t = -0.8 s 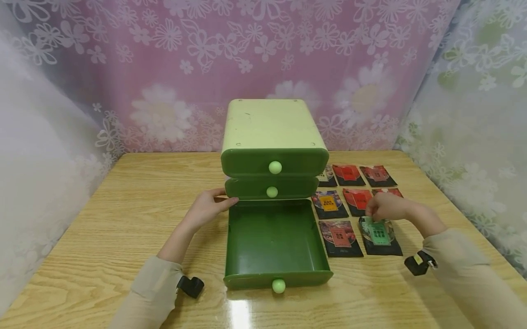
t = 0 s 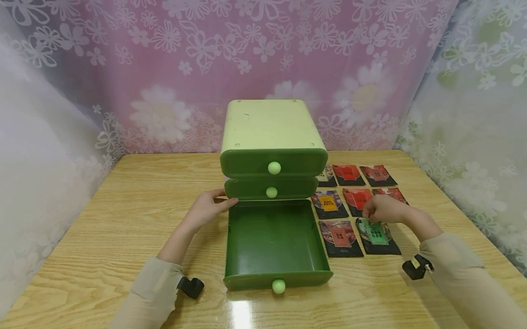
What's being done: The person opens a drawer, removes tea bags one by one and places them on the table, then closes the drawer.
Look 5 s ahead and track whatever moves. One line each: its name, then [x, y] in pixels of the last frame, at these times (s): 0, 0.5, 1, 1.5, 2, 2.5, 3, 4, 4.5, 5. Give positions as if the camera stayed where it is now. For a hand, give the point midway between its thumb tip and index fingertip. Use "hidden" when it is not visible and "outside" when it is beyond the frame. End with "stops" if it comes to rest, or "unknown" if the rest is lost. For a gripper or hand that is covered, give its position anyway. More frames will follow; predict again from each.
right hand: [372, 219] [370, 219] [366, 212] [348, 207] [322, 230] [284, 284] [271, 311] [274, 295] [274, 289] [276, 275]

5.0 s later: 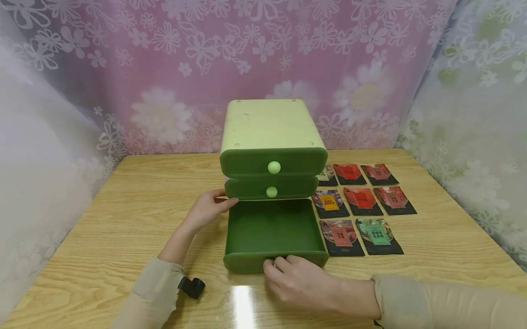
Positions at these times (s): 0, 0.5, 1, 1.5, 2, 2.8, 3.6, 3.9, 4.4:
green plastic drawer with round knob: [274, 238] [274, 231] [274, 227] [273, 222] [272, 217] [269, 215] [262, 212] stops
right hand: [276, 274] [276, 260] [277, 250] [277, 242] [277, 233] [274, 227] [272, 220] [272, 217] [273, 214]

